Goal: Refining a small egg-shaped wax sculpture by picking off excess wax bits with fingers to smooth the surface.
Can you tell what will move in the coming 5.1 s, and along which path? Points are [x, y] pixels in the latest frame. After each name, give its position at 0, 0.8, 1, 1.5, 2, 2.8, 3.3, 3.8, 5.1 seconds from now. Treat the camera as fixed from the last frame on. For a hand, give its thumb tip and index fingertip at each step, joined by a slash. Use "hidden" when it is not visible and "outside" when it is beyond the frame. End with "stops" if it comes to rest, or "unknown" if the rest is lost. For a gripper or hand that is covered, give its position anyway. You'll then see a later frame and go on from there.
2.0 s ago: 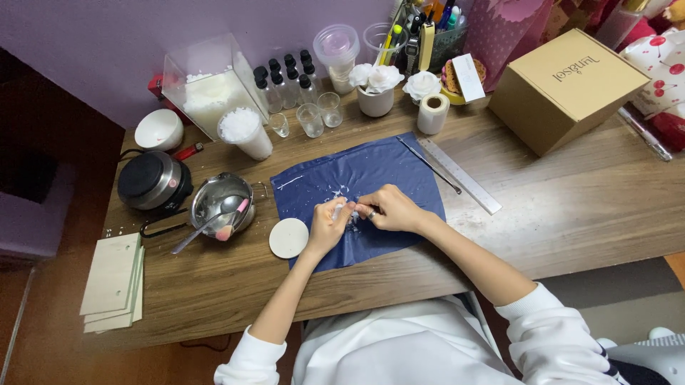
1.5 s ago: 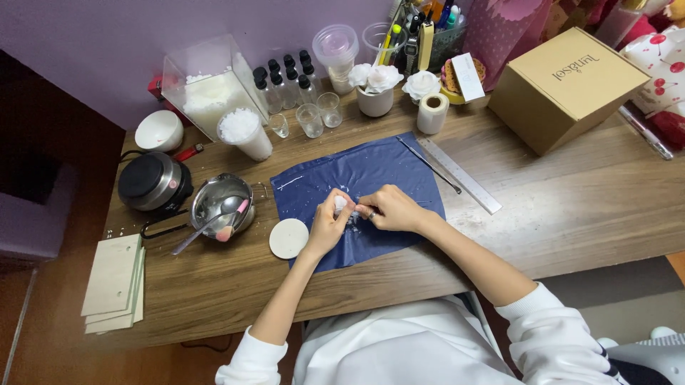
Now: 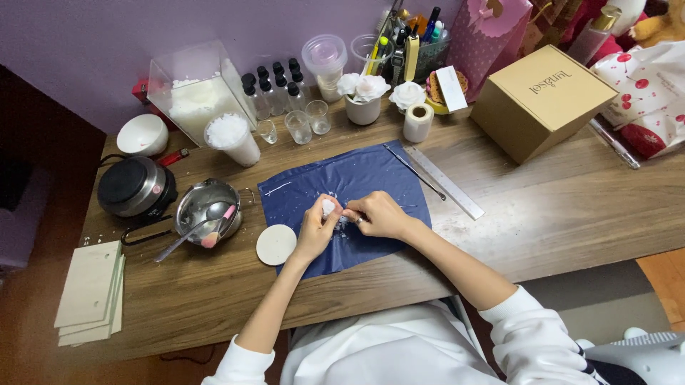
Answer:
left hand: [340, 206]/[338, 211] [340, 208]/[336, 221] [340, 208]/[335, 223] [343, 210]/[328, 230] [338, 206]/[336, 209] [341, 212]/[339, 216] [341, 210]/[336, 223] [341, 210]/[334, 230] [340, 210]/[337, 222]

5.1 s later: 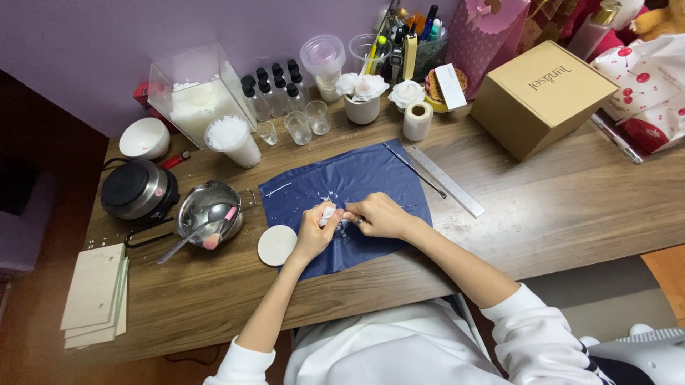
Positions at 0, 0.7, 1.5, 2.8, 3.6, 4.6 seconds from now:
left hand: [340, 210]/[337, 222] [343, 210]/[332, 232] [345, 209]/[339, 220] [340, 204]/[332, 221] [343, 203]/[328, 223] [344, 208]/[342, 197]
right hand: [346, 214]/[362, 224] [347, 217]/[364, 223] [349, 215]/[366, 226] [355, 200]/[368, 212] [352, 207]/[365, 216] [350, 211]/[364, 221]

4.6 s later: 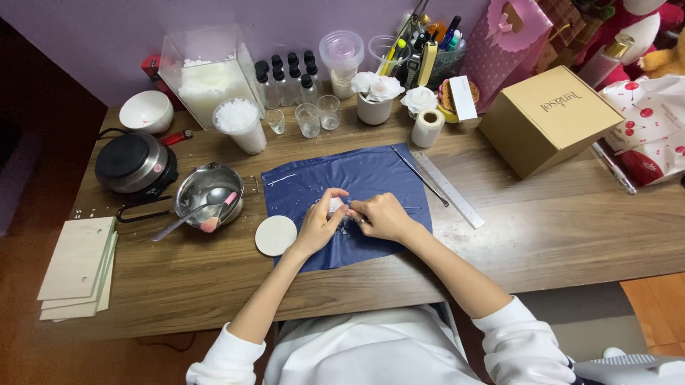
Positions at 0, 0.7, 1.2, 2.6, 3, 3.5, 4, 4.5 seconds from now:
left hand: [347, 205]/[346, 195] [347, 205]/[348, 205] [346, 203]/[346, 208] [343, 201]/[339, 215] [343, 201]/[335, 202] [343, 202]/[337, 211] [346, 201]/[334, 218] [342, 202]/[337, 205]

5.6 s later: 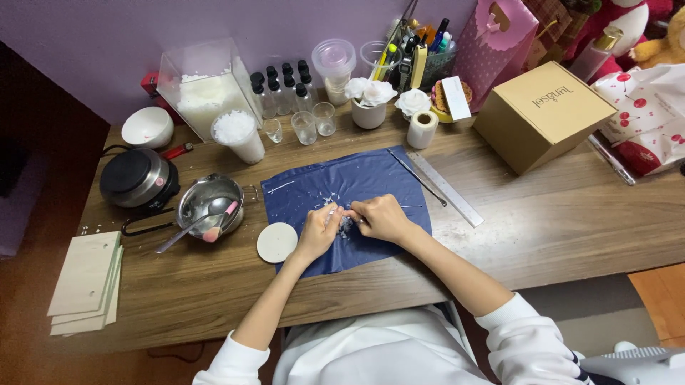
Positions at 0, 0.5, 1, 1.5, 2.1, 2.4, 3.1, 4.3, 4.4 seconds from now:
small white wax sculpture: [330, 217] [331, 209] [332, 211] [329, 216] [327, 203] [327, 203] [321, 201] [330, 206] [329, 206]
left hand: [341, 207]/[338, 225] [341, 208]/[338, 211] [341, 209]/[338, 217] [341, 207]/[340, 221] [336, 203]/[338, 206] [335, 201]/[336, 214] [341, 209]/[331, 199] [342, 206]/[340, 209] [341, 205]/[339, 211]
right hand: [350, 210]/[365, 221] [350, 210]/[365, 221] [350, 213]/[365, 222] [351, 210]/[366, 221] [361, 205]/[333, 190] [358, 207]/[337, 195] [349, 201]/[358, 209] [352, 217]/[353, 222] [351, 215]/[351, 219]

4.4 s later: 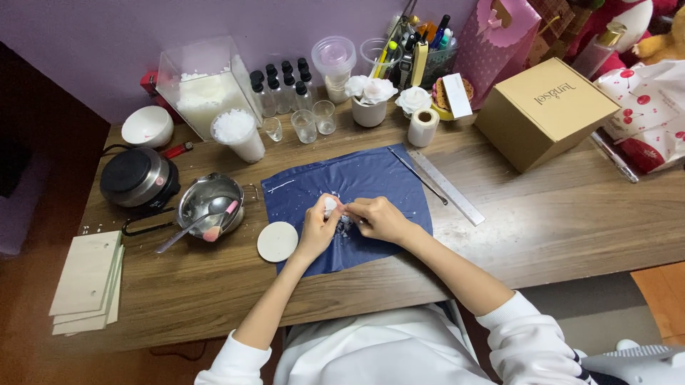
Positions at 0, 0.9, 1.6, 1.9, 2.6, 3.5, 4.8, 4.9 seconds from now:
left hand: [342, 204]/[339, 210] [346, 206]/[338, 211] [345, 209]/[340, 213] [346, 209]/[331, 227] [346, 210]/[338, 208] [345, 209]/[325, 230] [347, 213]/[339, 212] [349, 210]/[338, 219]

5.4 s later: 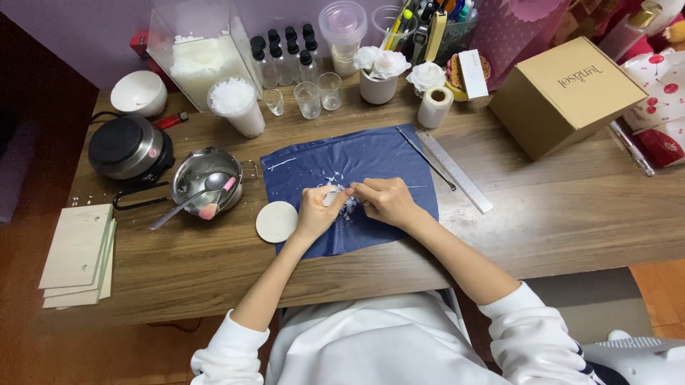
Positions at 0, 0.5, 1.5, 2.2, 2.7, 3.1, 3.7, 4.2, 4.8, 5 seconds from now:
small white wax sculpture: [331, 197] [334, 188] [330, 200] [336, 192] [330, 201] [332, 192] [336, 194] [331, 189] [329, 179] [330, 176]
left hand: [351, 190]/[330, 210] [349, 189]/[343, 192] [347, 191]/[332, 212] [348, 190]/[346, 200] [351, 194]/[325, 215] [349, 187]/[335, 206] [345, 193]/[345, 198] [345, 192]/[339, 187] [337, 179]/[335, 165] [328, 173]/[336, 166]
right hand: [367, 192]/[352, 191] [351, 196]/[352, 201] [355, 192]/[357, 198] [354, 194]/[364, 203] [359, 196]/[362, 202] [357, 193]/[361, 202] [351, 200]/[344, 202] [351, 197]/[354, 206] [353, 186]/[355, 190] [354, 183]/[351, 184]

